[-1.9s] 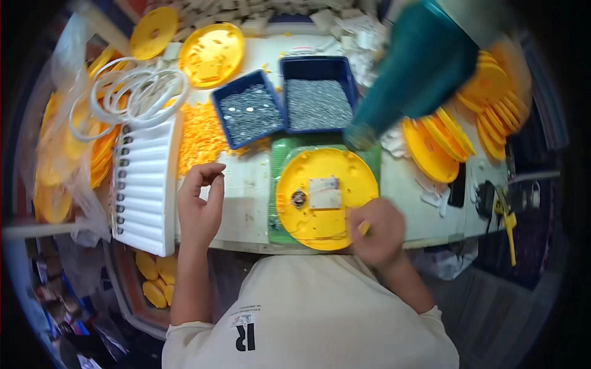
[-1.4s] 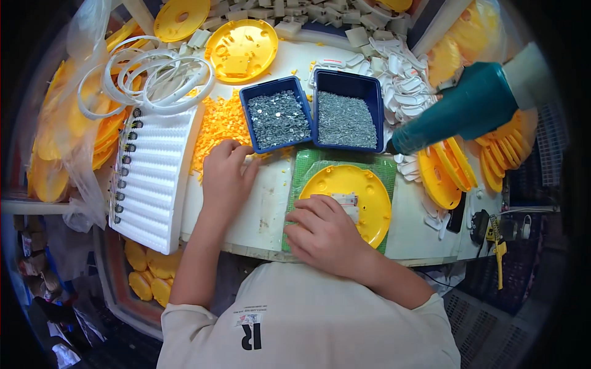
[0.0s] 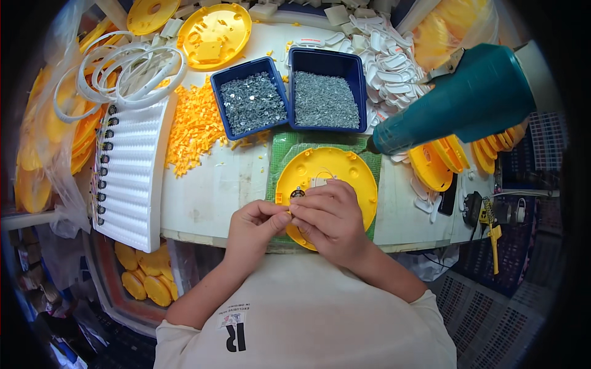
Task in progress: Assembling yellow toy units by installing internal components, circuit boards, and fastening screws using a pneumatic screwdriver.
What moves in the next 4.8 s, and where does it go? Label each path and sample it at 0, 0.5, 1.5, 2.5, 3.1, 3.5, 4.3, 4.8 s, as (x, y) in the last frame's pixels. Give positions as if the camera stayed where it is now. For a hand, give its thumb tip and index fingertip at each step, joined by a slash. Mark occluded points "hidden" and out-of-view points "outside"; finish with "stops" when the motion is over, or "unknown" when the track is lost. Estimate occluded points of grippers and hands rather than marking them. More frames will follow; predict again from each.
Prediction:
small yellow button cap: (288, 214) (279, 202) (281, 196) hidden hidden hidden hidden hidden
left hand: (284, 214)/(284, 210) (281, 216)/(282, 200) (276, 196)/(278, 180) (262, 200)/(285, 188) stops
right hand: (298, 223)/(294, 210) (304, 218)/(300, 190) (316, 198)/(314, 175) (440, 181)/(455, 174) (441, 198)/(455, 191) (441, 192)/(455, 187) (440, 186)/(456, 185) (441, 185)/(455, 184)

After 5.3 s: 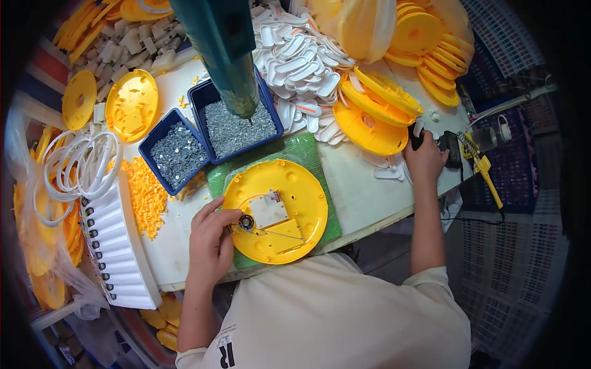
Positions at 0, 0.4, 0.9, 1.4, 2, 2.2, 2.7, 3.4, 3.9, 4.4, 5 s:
right hand: (409, 140)/(424, 133) (407, 140)/(423, 134) (410, 143)/(423, 130) (410, 150)/(422, 131) (406, 144)/(422, 132) (415, 152)/(424, 142) (308, 205)/(303, 185) (427, 171)/(438, 165) (414, 158)/(435, 153) (343, 179)/(341, 160) (345, 121)/(345, 109)

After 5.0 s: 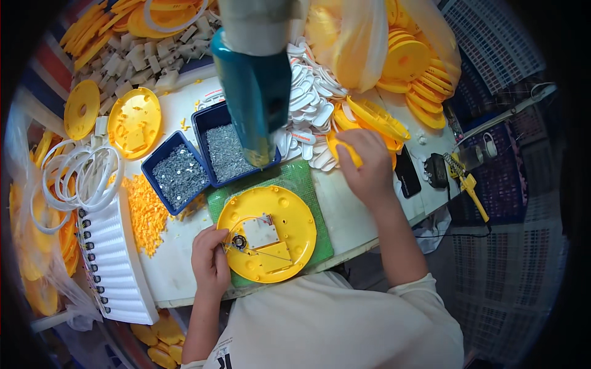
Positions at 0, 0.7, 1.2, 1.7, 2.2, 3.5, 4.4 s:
yellow round toy base with mechanism and battery compartment: (266, 234) (266, 234) (266, 234) (265, 235) (252, 205) stops
yellow round top cover with center hole: (360, 149) (360, 149) (360, 149) (360, 149) (360, 149) (330, 195) (290, 231)
left hand: (216, 247)/(224, 234) (221, 245)/(227, 234) (221, 244)/(228, 233) (221, 246)/(225, 232) (126, 181)/(113, 167) (299, 239)/(279, 189) (90, 210)/(87, 196)
right hand: (337, 149)/(337, 139) (290, 90)/(288, 87) (260, 186)/(259, 182) (266, 193)/(264, 184) (320, 194)/(319, 186) (318, 262)/(318, 264) (334, 211)/(315, 201)

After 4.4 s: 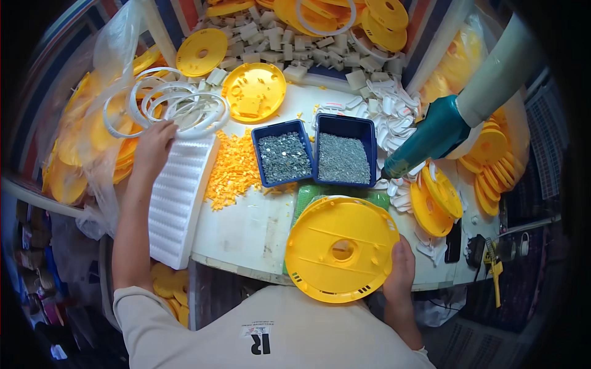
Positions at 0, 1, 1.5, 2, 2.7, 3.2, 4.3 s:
yellow round top cover with center hole: (343, 249) (317, 266) (319, 269) (322, 263) (321, 263) (323, 263) (310, 215)
white plastic ring: (175, 113) (321, 268) (330, 272) (323, 266) (324, 266) (324, 269) (312, 214)
left hand: (168, 140)/(173, 126) (284, 216)/(290, 190) (284, 256)/(296, 231) (260, 229)/(300, 226) (259, 227)/(299, 224) (273, 249)/(302, 226) (254, 205)/(268, 193)
right hand: (398, 243)/(383, 230) (377, 242)/(353, 237) (378, 252)/(373, 234) (366, 238)/(366, 223) (363, 240)/(363, 224) (362, 238)/(363, 223) (359, 241)/(353, 221)

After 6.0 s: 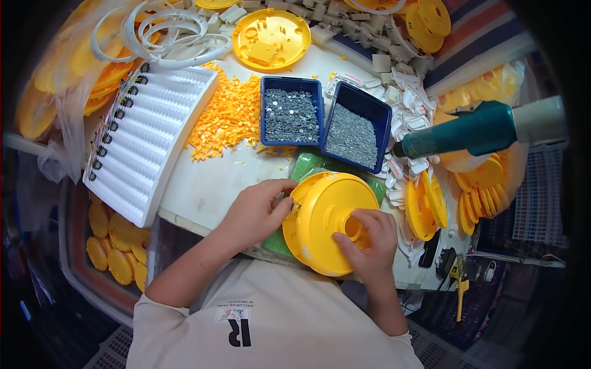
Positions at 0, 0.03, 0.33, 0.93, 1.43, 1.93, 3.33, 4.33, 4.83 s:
yellow round toy base with mechanism and battery compartment: (319, 221) (319, 221) (319, 221) (329, 223) (359, 259) (351, 291) (333, 210) stops
white oval label plate with red lettering: hidden hidden hidden hidden (361, 242) (340, 279) hidden hidden hidden
yellow round top cover with center hole: (342, 224) (341, 223) (332, 221) (333, 224) (340, 268) (329, 296) hidden hidden hidden
left hand: (287, 200)/(291, 185) (287, 201)/(292, 186) (283, 201)/(293, 187) (308, 213)/(304, 188) (303, 262)/(309, 237) (308, 293)/(303, 252) (341, 183)/(347, 168) (352, 136)/(348, 131) (345, 152)/(342, 148)
right hand: (340, 236)/(355, 217) (339, 236)/(354, 216) (329, 233)/(343, 214) (331, 234)/(341, 220) (386, 262)/(374, 225) (355, 303)/(357, 266) (362, 136)/(365, 135) (364, 137)/(366, 132) (391, 166)/(394, 163)

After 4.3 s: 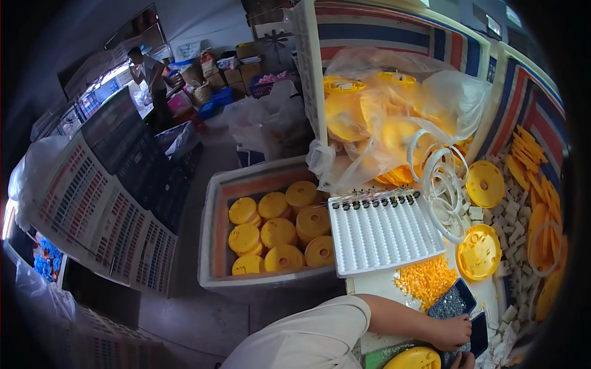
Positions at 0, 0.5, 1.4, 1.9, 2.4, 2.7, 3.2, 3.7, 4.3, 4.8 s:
left hand: (455, 348)/(456, 343) (446, 351)/(447, 348) (397, 362)/(404, 360) (393, 364)/(403, 362) (448, 340)/(453, 338) (448, 341)/(451, 338) (446, 348)/(449, 344) (434, 347)/(436, 344) (423, 354)/(425, 353) (449, 348)/(451, 346)
right hand: (459, 353)/(463, 351) outside outside (449, 362)/(452, 362) (451, 362)/(457, 362) outside outside outside/(448, 367) (454, 355)/(457, 354) (457, 353)/(459, 354)

